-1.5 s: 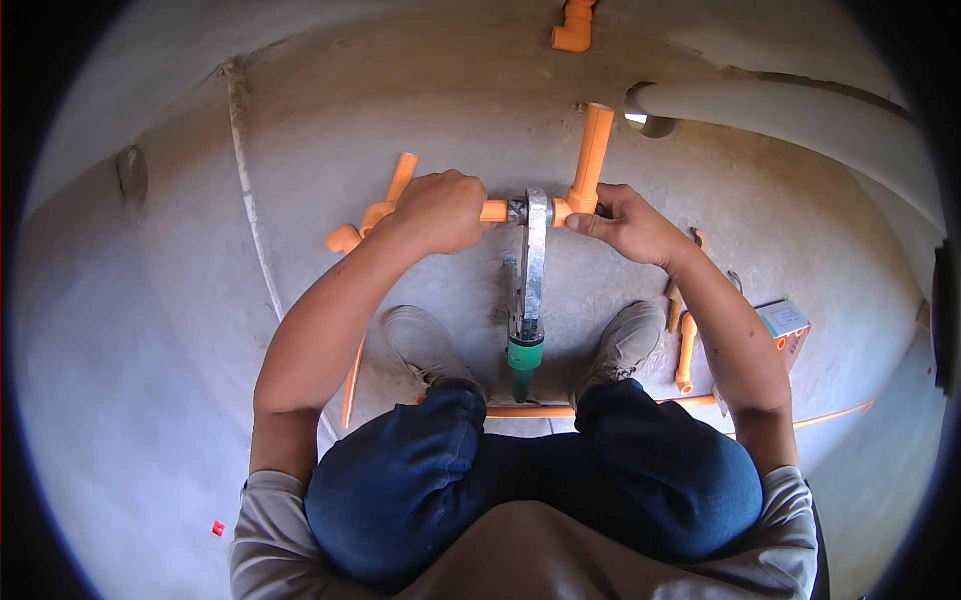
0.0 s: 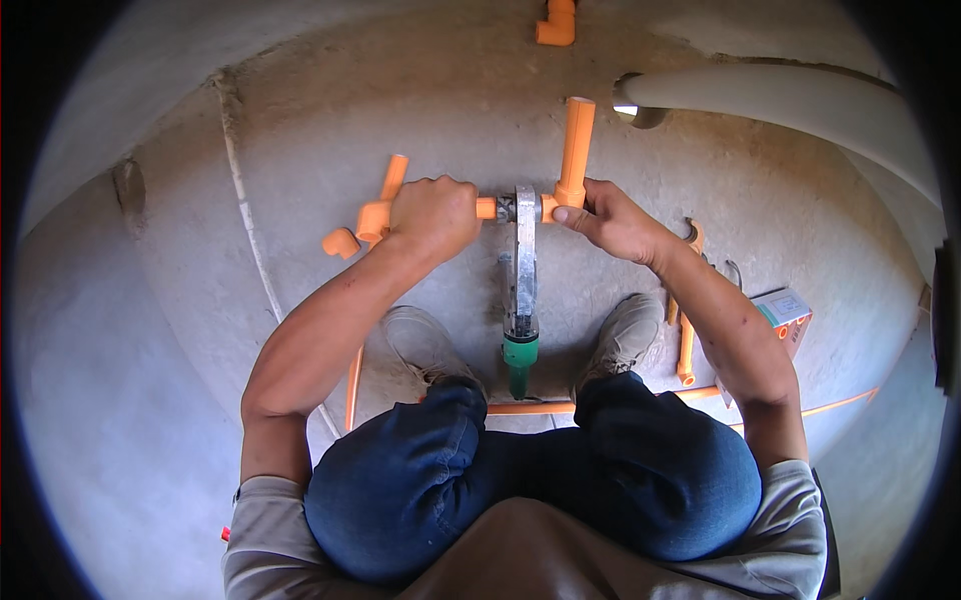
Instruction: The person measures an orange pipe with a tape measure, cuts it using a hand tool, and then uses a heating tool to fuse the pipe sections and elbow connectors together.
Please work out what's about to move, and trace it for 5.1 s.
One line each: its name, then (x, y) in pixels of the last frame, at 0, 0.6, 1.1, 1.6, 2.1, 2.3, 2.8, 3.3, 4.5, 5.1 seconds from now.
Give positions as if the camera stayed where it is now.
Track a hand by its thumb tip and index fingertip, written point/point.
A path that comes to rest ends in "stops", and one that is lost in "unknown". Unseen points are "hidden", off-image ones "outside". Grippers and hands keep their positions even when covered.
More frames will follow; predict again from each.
left hand: (462, 206)/(458, 207) (465, 211)/(454, 202) (469, 208)/(453, 206) (470, 213)/(456, 205) (469, 213)/(457, 203) (467, 211)/(458, 199) (467, 211)/(457, 202) (468, 211)/(458, 202) (477, 220)/(455, 212) (463, 214)/(453, 205)
right hand: (551, 208)/(549, 203) (551, 202)/(547, 195) (552, 201)/(554, 200) (554, 201)/(556, 199) (553, 203)/(556, 199) (552, 203)/(555, 199) (552, 203)/(554, 198) (551, 204)/(554, 200) (550, 197)/(554, 196) (555, 183)/(558, 203)

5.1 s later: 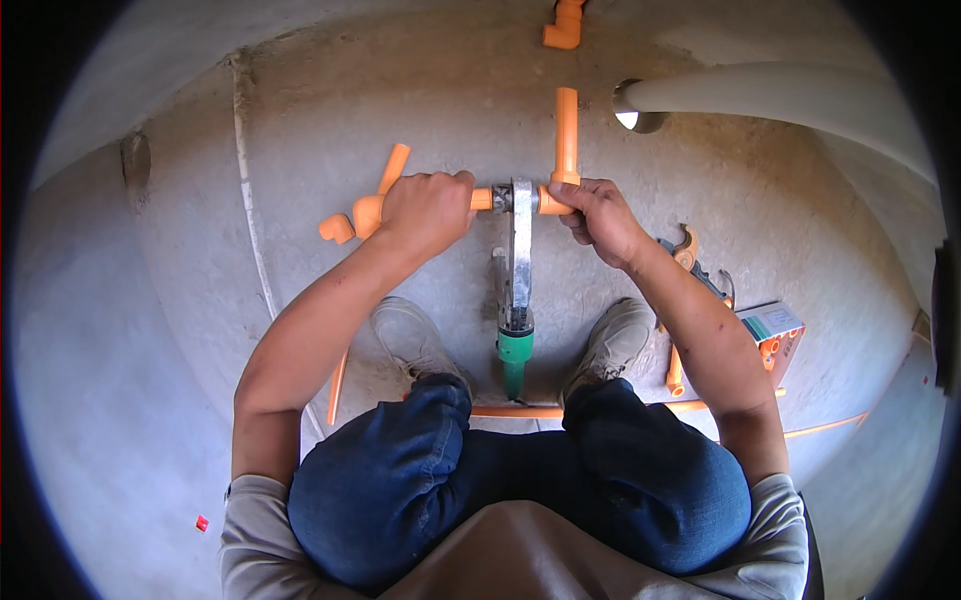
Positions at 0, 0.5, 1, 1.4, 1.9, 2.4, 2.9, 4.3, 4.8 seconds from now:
orange pipe with threaded elbow: (419, 204) (416, 202) (423, 201) (429, 295) (457, 364) (467, 337) (430, 297) (440, 333) (444, 337)
short orange pipe with elbow: (566, 150) (565, 153) (566, 154) (571, 151) (583, 160) (629, 195) (639, 223) (610, 261) (608, 269)
left hand: (461, 207)/(451, 198) (463, 202)/(451, 193) (466, 223)/(446, 215) (466, 304)/(458, 290) (493, 381)/(518, 357) (495, 357)/(486, 338) (493, 285)/(475, 275) (504, 341)/(493, 333) (506, 344)/(497, 333)
right hand: (553, 180)/(555, 201) (549, 180)/(550, 199) (544, 200)/(552, 197) (555, 178)/(558, 196) (555, 199)/(557, 191) (600, 260)/(585, 244) (582, 307)/(572, 279) (554, 371)/(571, 312) (551, 371)/(568, 323)

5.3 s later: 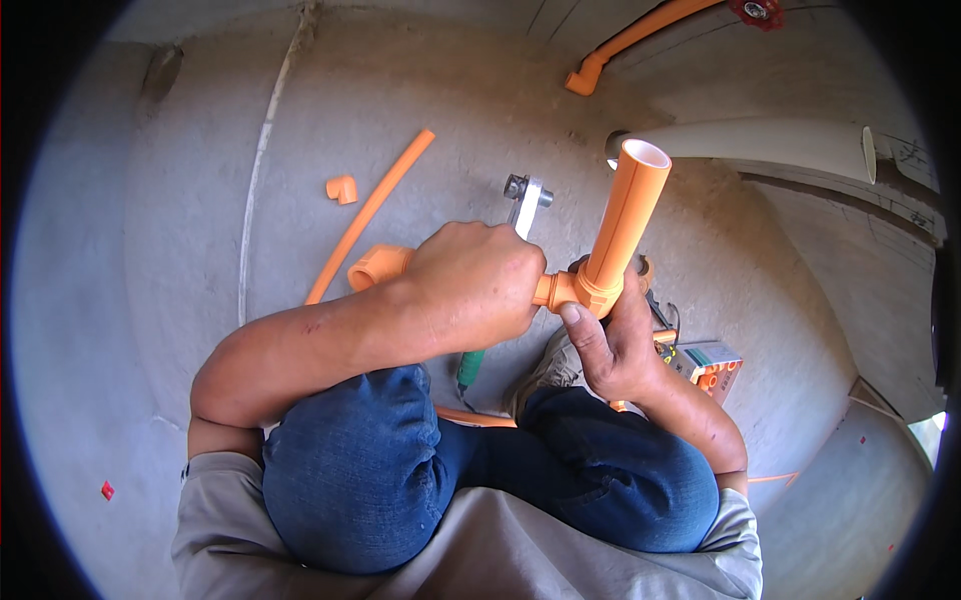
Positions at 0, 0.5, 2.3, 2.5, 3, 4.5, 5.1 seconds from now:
orange pipe with threaded elbow: (453, 279) (469, 234) hidden hidden hidden hidden hidden
short orange pipe with elbow: (622, 226) (660, 214) hidden hidden hidden hidden hidden
left hand: (514, 293)/(504, 285) (538, 260)/(532, 254) unknown
right hand: (563, 307)/(581, 267) (595, 288)/(622, 245) unknown

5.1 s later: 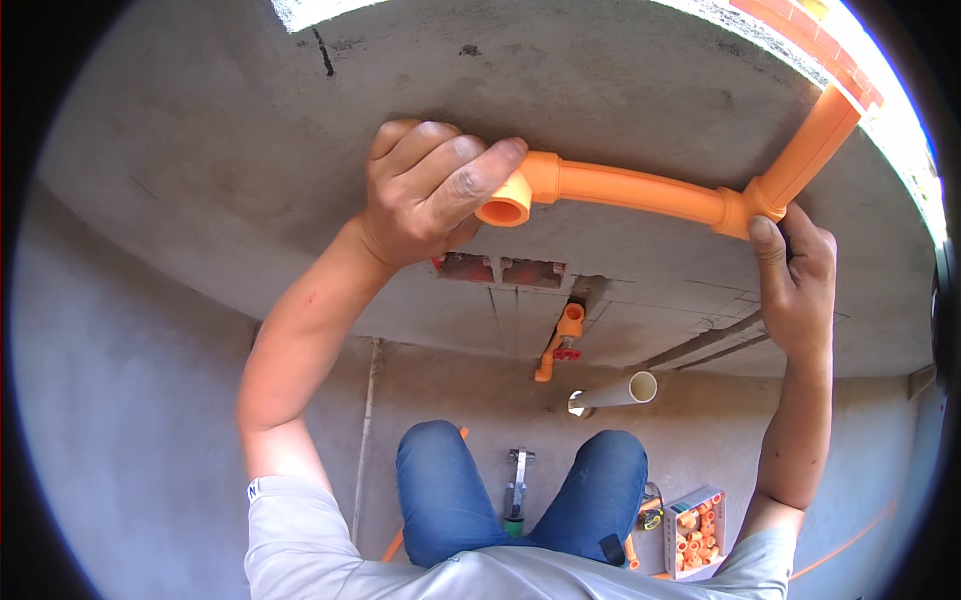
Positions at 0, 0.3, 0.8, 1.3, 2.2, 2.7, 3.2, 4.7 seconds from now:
orange pipe with threaded elbow: (604, 184) (609, 187) (614, 190) (608, 188) (613, 188) (608, 214) (485, 352) (441, 386)
short orange pipe with elbow: (797, 162) (799, 160) (788, 160) (781, 159) (794, 160) (801, 201) (585, 393) (565, 387)
left hand: (504, 178)/(518, 144) (501, 171)/(519, 143) (497, 173)/(511, 142) (496, 177)/(502, 143) (486, 166)/(518, 140) (503, 206)/(512, 163) (419, 288)/(467, 283) (349, 333)/(385, 319)
right hand: (751, 208)/(752, 207) (747, 211)/(751, 214) (743, 216)/(756, 234) (741, 214)/(760, 243) (746, 211)/(760, 233) (755, 242)/(754, 254) (552, 427)/(541, 405) (550, 433)/(528, 416)

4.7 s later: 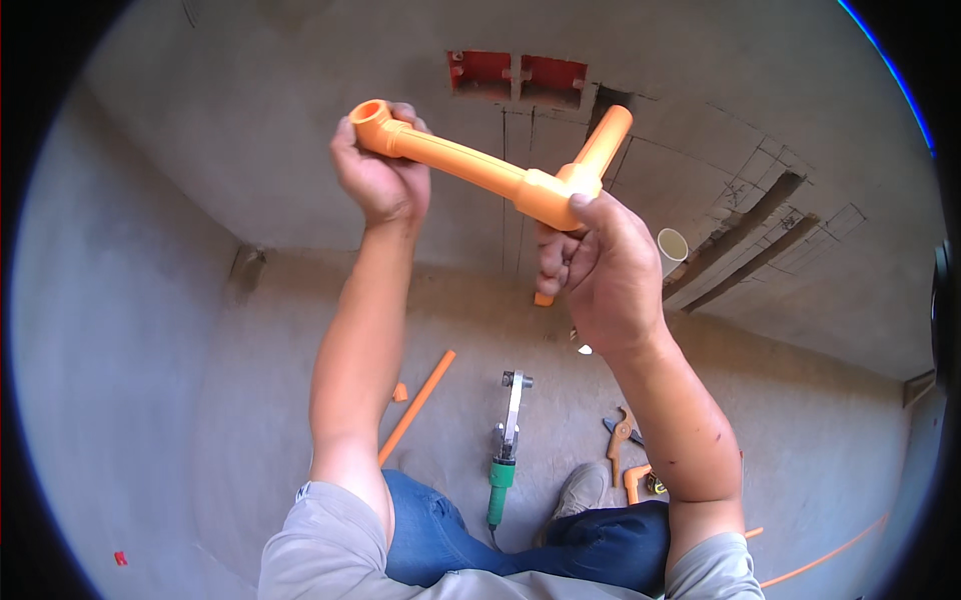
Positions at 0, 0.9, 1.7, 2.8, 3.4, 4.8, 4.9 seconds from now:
orange pipe with threaded elbow: (441, 154) (723, 278) (792, 373) (724, 304) (643, 246) (684, 284) (691, 294)
short orange pipe with elbow: (592, 162) (799, 212) (732, 276) (609, 289) (528, 183) (573, 286) (581, 295)
left hand: (345, 116)/(389, 103) (667, 296)/(666, 272) (751, 349)/(745, 324) (662, 225)/(662, 243) (535, 143)/(585, 143) (593, 199)/(627, 232) (606, 209)/(634, 242)
right hand: (582, 189)/(548, 192) (832, 227)/(805, 227) (774, 242)/(765, 255) (740, 346)/(763, 316) (653, 294)/(687, 279) (718, 313)/(725, 285) (720, 322)/(729, 294)

